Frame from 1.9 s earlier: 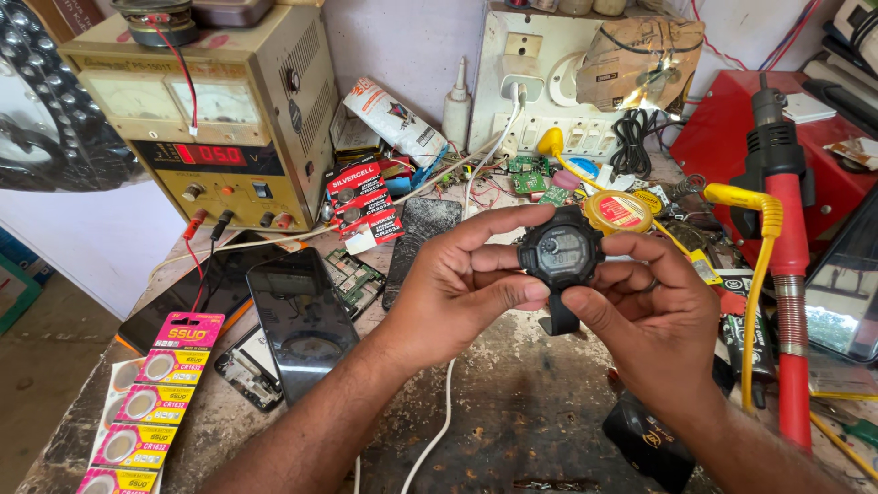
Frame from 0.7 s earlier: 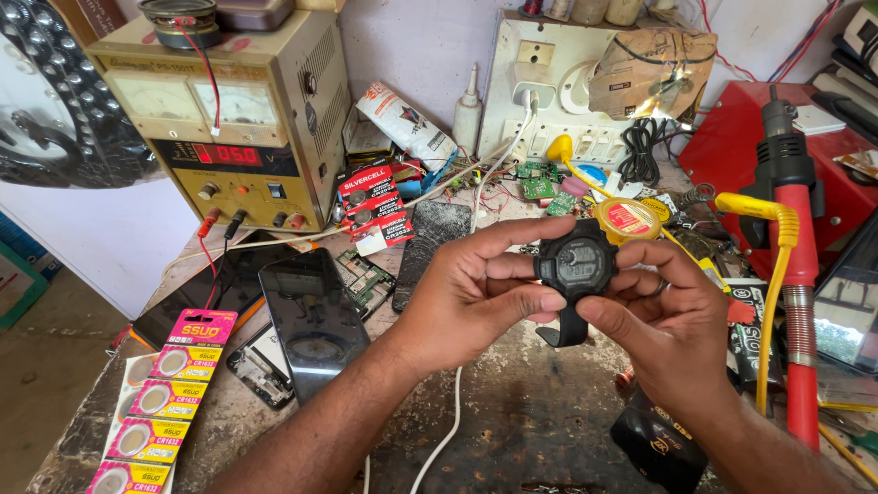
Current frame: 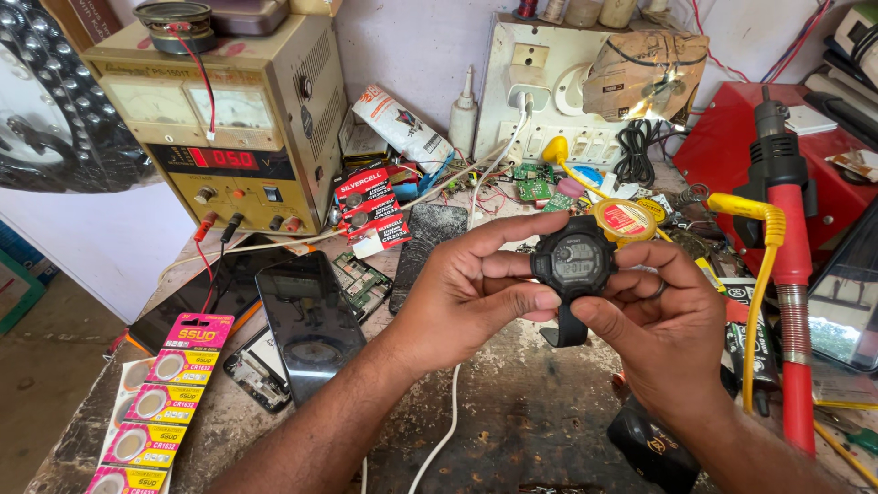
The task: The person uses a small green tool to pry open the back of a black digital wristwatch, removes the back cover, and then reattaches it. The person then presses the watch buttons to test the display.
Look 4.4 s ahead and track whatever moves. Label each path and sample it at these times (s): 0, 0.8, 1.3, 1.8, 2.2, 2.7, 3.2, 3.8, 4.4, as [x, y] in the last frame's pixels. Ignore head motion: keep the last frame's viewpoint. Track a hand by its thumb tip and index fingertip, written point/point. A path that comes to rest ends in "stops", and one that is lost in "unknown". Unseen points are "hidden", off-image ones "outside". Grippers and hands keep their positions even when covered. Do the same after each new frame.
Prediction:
left hand: [546, 295]/[560, 217] [542, 280]/[562, 207] [541, 277]/[558, 210] [527, 273]/[531, 213] [518, 278]/[526, 242] [530, 282]/[539, 238] [532, 283]/[550, 242] [531, 289]/[546, 248] [532, 285]/[544, 246]
right hand: [586, 308]/[616, 261] [608, 284]/[602, 225] [593, 298]/[605, 228] [564, 328]/[623, 246] [565, 333]/[625, 262] [573, 329]/[621, 257] [577, 330]/[628, 257] [578, 334]/[623, 236] [577, 331]/[620, 232]

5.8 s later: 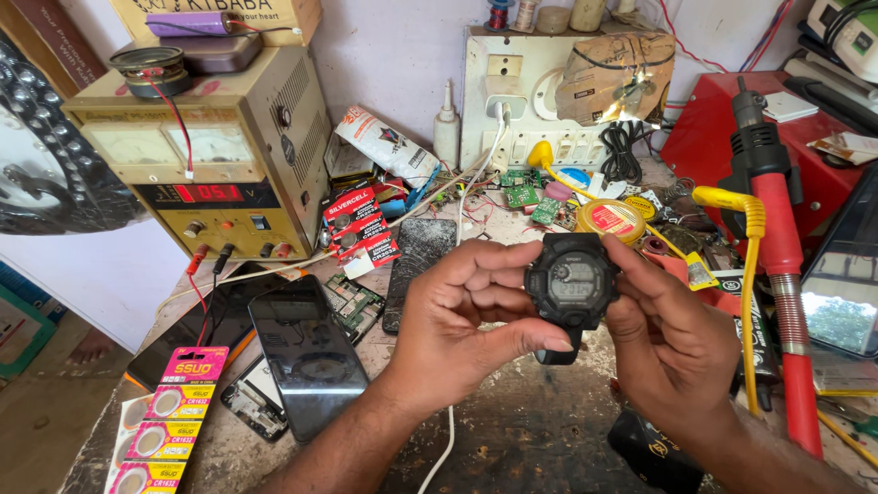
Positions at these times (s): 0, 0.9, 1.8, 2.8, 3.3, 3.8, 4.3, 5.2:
black digital wristwatch: [572, 281] [579, 278] [579, 272] [579, 257] stops
left hand: [550, 334]/[537, 250] [551, 326]/[540, 254] [554, 321]/[538, 252] [544, 305]/[532, 275] [541, 301]/[530, 270] [543, 298]/[529, 269] [544, 299]/[527, 270] [543, 298]/[505, 258]
right hand: [610, 305]/[618, 245] [598, 318]/[627, 258] [598, 313]/[622, 246] [593, 307]/[622, 252] stops

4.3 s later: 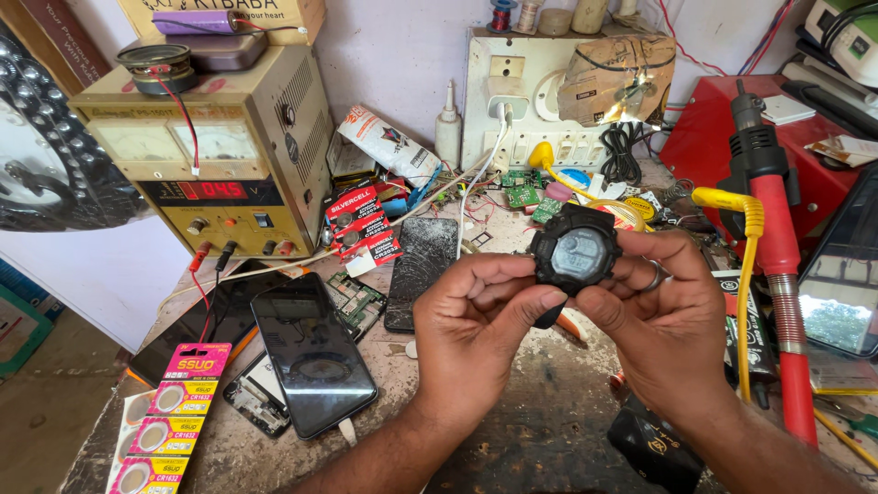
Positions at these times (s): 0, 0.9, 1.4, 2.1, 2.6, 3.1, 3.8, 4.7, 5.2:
black digital wristwatch: [576, 251] [575, 255] [571, 256] [570, 253] [548, 254] [548, 255] [529, 262] [526, 263] [523, 259]
left hand: [544, 298]/[528, 269] [544, 297]/[506, 257] [541, 299]/[530, 271] [541, 300]/[499, 236] [545, 304]/[521, 209] [544, 306]/[522, 209] [540, 311]/[512, 219] stops
right hand: [588, 300]/[618, 244] [588, 303]/[617, 244] [584, 300]/[611, 247] [582, 299]/[609, 242] [588, 288]/[578, 225] [583, 292]/[578, 227] [568, 294]/[557, 234] [569, 295]/[556, 234] [594, 272]/[594, 217]

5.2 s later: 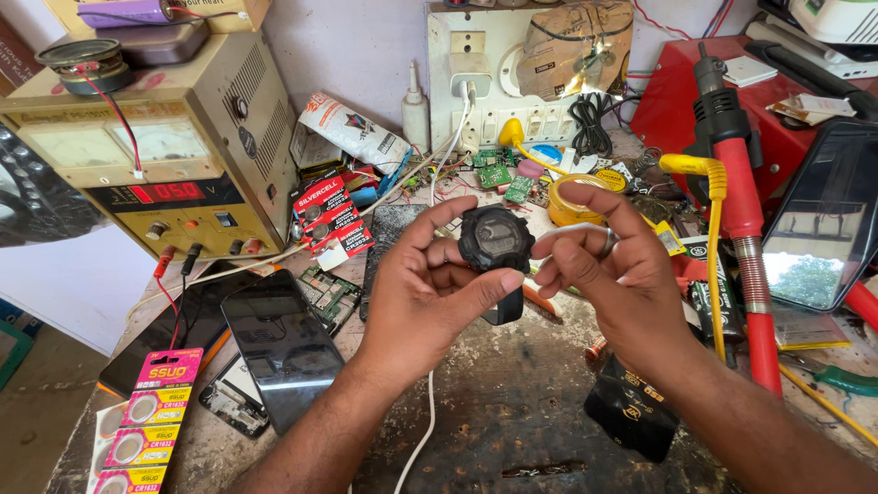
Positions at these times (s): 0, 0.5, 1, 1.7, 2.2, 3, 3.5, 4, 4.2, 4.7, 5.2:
black digital wristwatch: [495, 240] [524, 241] [531, 240] [509, 252] [509, 254] [528, 246] [539, 245] [539, 244] [541, 254] [544, 257] [549, 257]
left hand: [508, 279]/[478, 206] [524, 312]/[495, 187] [493, 272]/[486, 193] [487, 265]/[484, 198] [484, 262]/[489, 212] [490, 268]/[500, 203] [501, 274]/[501, 193] [498, 280]/[498, 214] [500, 285]/[503, 221] [497, 288]/[503, 229] [498, 284]/[504, 229]
right hand: [566, 248]/[565, 193] [551, 281]/[546, 202] [572, 275]/[553, 204] [549, 274]/[518, 229] [543, 273]/[515, 231] [549, 287]/[555, 213] [562, 292]/[570, 207] [562, 290]/[566, 200] [565, 301]/[565, 213] [569, 308]/[580, 215] [573, 308]/[587, 215]

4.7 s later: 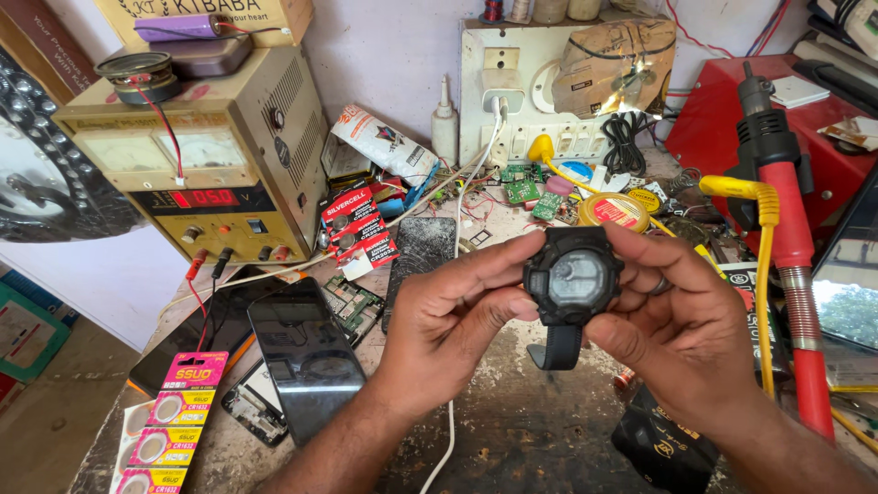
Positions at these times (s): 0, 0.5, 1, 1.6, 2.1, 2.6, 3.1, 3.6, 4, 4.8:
black digital wristwatch: [573, 277] [579, 277] [582, 281] [582, 272] [576, 280] [573, 275] [574, 272] [540, 282] [499, 343] [484, 323]
left hand: [523, 307]/[531, 246] [524, 303]/[533, 247] [524, 305]/[534, 250] [528, 308]/[531, 245] [545, 332]/[528, 259] [551, 328]/[530, 256] [552, 325]/[530, 252] [491, 313]/[532, 233] [442, 300]/[545, 333] [455, 302]/[533, 314]
right hand: [597, 331]/[612, 236] [602, 332]/[620, 235] [606, 337]/[624, 237] [601, 322]/[627, 242] [599, 330]/[622, 250] [595, 323]/[617, 248] [597, 322]/[618, 248] [569, 330]/[577, 252] [524, 372]/[523, 312] [502, 348]/[502, 283]

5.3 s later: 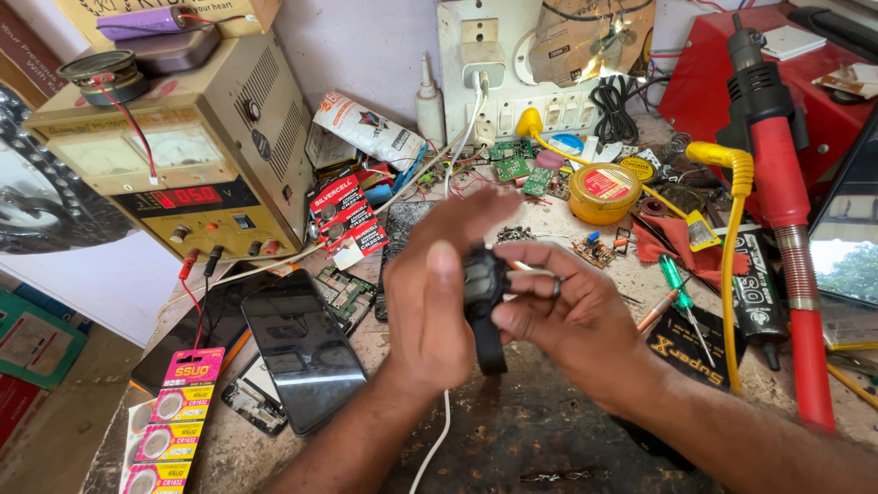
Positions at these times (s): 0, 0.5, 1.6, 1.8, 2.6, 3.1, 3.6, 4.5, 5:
black digital wristwatch: [481, 283] [532, 229] [538, 231] [537, 231] [542, 232] [539, 228] [552, 240] [549, 231] [554, 230]
left hand: [441, 251]/[494, 223] [505, 267]/[493, 214] [495, 256]/[496, 214] [493, 256]/[498, 216] [515, 275]/[503, 204] [510, 267]/[486, 190] [530, 280]/[515, 207] [527, 278]/[503, 210] [512, 264]/[512, 208]
right hand: [504, 314]/[501, 259] [553, 265]/[559, 203] [562, 272]/[568, 205] [562, 274]/[569, 206] [567, 278]/[588, 213] [571, 275]/[590, 208] [597, 259]/[609, 217] [570, 280]/[584, 207] [576, 274]/[582, 196]

